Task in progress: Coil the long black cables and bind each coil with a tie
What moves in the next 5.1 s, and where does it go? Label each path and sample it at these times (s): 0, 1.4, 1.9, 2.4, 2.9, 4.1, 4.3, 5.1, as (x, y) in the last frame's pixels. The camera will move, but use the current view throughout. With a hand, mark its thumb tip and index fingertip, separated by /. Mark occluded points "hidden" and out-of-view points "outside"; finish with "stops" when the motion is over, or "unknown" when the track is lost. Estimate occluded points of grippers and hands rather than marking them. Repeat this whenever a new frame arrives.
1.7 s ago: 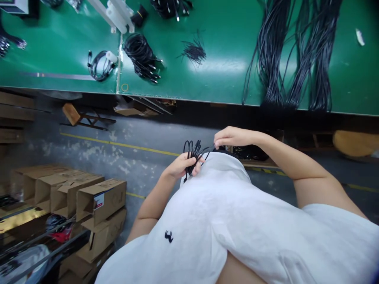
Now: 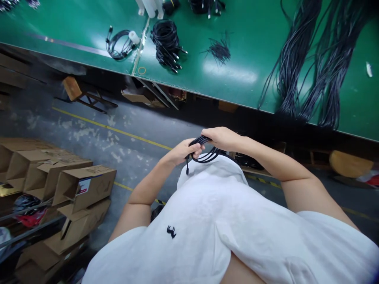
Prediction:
black cable: (203, 149) (199, 86) (199, 70) (200, 74) (188, 91) (192, 93) (192, 93) (205, 83)
black twist tie: hidden (227, 56) (209, 91) (194, 79) hidden hidden hidden hidden
left hand: (203, 145)/(203, 149) (196, 86)/(199, 94) (201, 70)/(202, 83) (195, 76)/(197, 76) (187, 81)/(188, 82) (200, 77)/(203, 83) (201, 79)/(204, 83) (201, 70)/(202, 65)
right hand: (205, 140)/(206, 142) (226, 56)/(228, 57) (212, 90)/(213, 94) (197, 77)/(197, 85) (186, 87)/(190, 92) (194, 89)/(197, 88) (195, 90)/(202, 90) (203, 71)/(205, 73)

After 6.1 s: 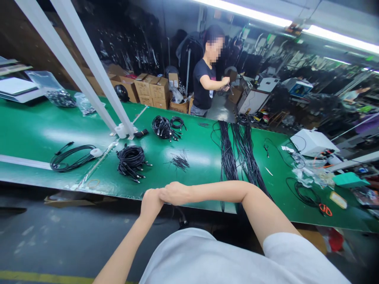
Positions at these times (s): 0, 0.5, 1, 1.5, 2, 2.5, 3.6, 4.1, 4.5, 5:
black cable: (176, 210) (162, 184) (173, 182) (169, 178) (137, 145) (132, 153) hidden hidden hidden hidden
black cable: hidden hidden hidden hidden hidden hidden outside outside (240, 268) (170, 277)
left hand: (163, 194)/(165, 196) (169, 190)/(169, 190) (176, 182)/(178, 188) (156, 175)/(163, 177) (123, 147)/(128, 146) (131, 153)/(138, 156) (240, 274)/(240, 279) unknown
right hand: (164, 199)/(166, 199) (170, 192)/(169, 192) (177, 184)/(177, 191) (179, 176)/(180, 175) (156, 163)/(158, 161) (186, 229)/(184, 229) unknown

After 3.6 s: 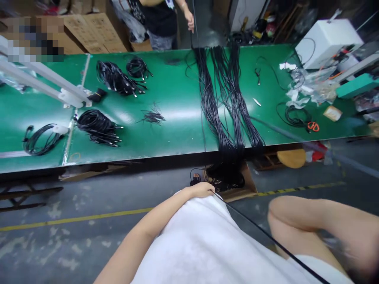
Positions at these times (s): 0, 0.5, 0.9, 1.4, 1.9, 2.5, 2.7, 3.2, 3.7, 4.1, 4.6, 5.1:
black cable: (255, 224) (228, 203) (208, 187) (146, 204) (164, 237) (150, 218) (156, 221) (134, 217) (146, 223) (110, 230) (114, 226) (93, 250)

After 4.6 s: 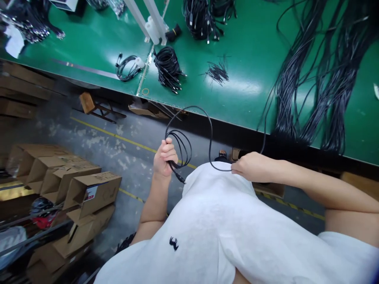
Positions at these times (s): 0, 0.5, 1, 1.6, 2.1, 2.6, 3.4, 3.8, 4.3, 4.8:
black cable: (179, 148) (166, 156) (211, 167) (163, 151) (189, 146) (221, 158) (186, 149) (211, 164) (184, 156) (197, 162)
left hand: (159, 140)/(160, 140) (161, 143)/(165, 138) (197, 158)/(207, 159) (135, 145)/(134, 133) (202, 147)/(208, 148) (222, 155)/(228, 159) (199, 151)/(204, 153) (218, 171)/(224, 176) (164, 145)/(171, 139) (208, 167)/(213, 169)
right hand: (234, 166)/(239, 170) (224, 168)/(223, 169) (233, 138)/(229, 141) (246, 150)/(241, 149) (233, 142)/(230, 148) (241, 131)/(234, 136) (225, 179)/(222, 180) (226, 163)/(231, 167) (246, 148)/(244, 152) (212, 163)/(213, 163)

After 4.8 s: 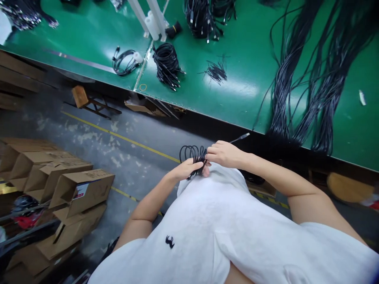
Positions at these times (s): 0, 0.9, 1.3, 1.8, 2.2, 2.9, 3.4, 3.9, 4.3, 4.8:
black cable: (193, 158) (190, 166) (189, 131) (186, 108) (185, 96) (187, 99) (186, 107) (190, 103) (191, 83) (194, 88)
black twist tie: hidden hidden hidden (220, 77) (223, 83) (192, 102) hidden hidden hidden hidden
left hand: (204, 162)/(209, 165) (182, 156)/(186, 166) (186, 127)/(184, 138) (186, 104)/(185, 115) (184, 89)/(190, 101) (190, 101)/(193, 102) (184, 96)/(188, 103) (186, 93)/(188, 90) (191, 90)/(189, 93) (206, 97)/(204, 92)
right hand: (208, 159)/(209, 160) (188, 162)/(188, 158) (203, 111)/(204, 116) (220, 77)/(222, 78) (221, 84)/(221, 85) (193, 100)/(194, 105) (185, 101)/(189, 104) (188, 94)/(192, 95) (191, 88)/(193, 92) (201, 85)/(204, 87)

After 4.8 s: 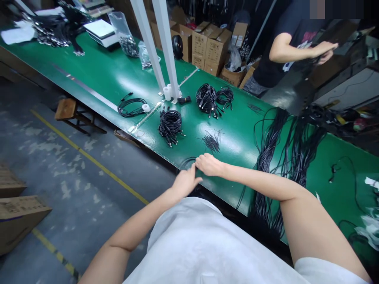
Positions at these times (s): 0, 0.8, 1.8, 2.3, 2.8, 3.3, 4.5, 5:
black cable: (191, 167) (194, 156) (179, 129) (169, 117) hidden hidden hidden hidden
black cable: hidden hidden hidden hidden hidden (239, 194) outside (323, 282)
left hand: (200, 181)/(199, 172) (198, 164)/(198, 156) (179, 127)/(182, 131) (161, 111)/(165, 114) (165, 115)/(163, 107) (222, 224)/(227, 217) outside outside
right hand: (198, 167)/(200, 168) (198, 164)/(200, 165) (180, 130)/(180, 136) (192, 154)/(190, 159) (215, 198)/(214, 200) (232, 210)/(229, 210) (247, 282)/(246, 260) unknown

